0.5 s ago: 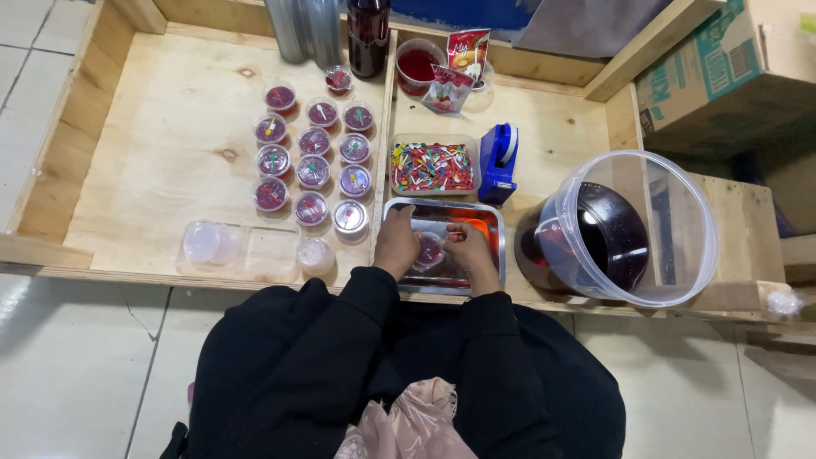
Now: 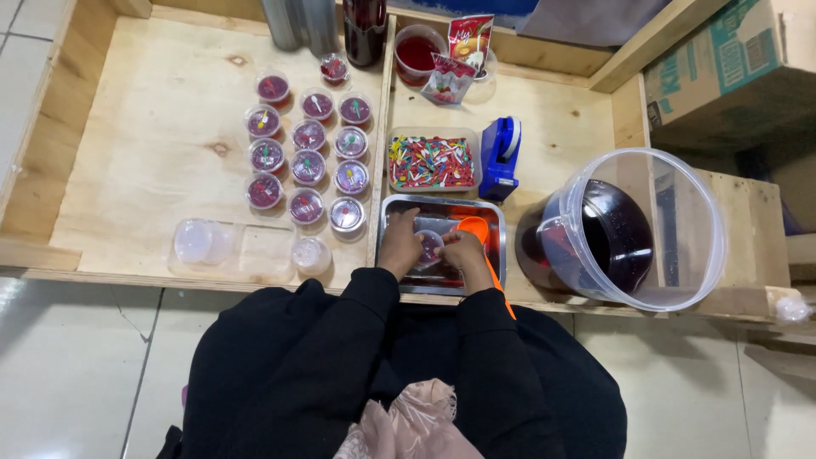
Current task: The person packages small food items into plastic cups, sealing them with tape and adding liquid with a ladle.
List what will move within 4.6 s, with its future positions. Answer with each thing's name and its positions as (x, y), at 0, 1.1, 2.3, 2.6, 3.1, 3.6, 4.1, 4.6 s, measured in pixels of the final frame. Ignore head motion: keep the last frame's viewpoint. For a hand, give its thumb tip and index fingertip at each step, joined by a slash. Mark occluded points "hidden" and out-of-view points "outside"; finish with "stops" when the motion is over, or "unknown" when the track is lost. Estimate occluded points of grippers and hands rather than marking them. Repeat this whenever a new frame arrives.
left hand: (421, 235)/(415, 211) (425, 257)/(410, 219) (420, 239)/(409, 207) (421, 240)/(408, 206) (423, 250)/(409, 208) (424, 239)/(411, 198) (419, 238)/(416, 209) (417, 238)/(417, 212)
right hand: (440, 253)/(444, 240) (431, 239)/(440, 228) (435, 254)/(444, 240) (437, 254)/(444, 237) (431, 239)/(440, 228) (434, 233)/(443, 219) (433, 257)/(439, 242) (433, 257)/(437, 240)

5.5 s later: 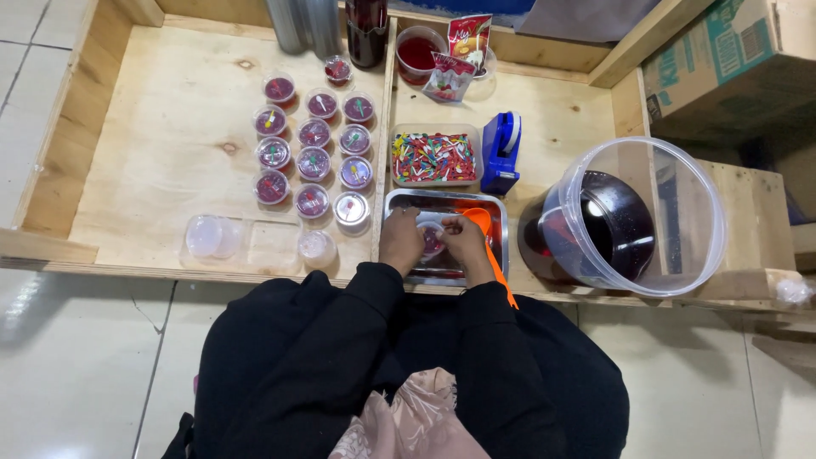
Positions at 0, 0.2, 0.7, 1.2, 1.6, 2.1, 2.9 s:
left hand: (420, 227)/(416, 214) (424, 229)/(421, 219) (419, 227)/(420, 225) (419, 234)/(416, 233) (416, 233)/(407, 225) (421, 230)/(419, 224) (419, 226)/(418, 226)

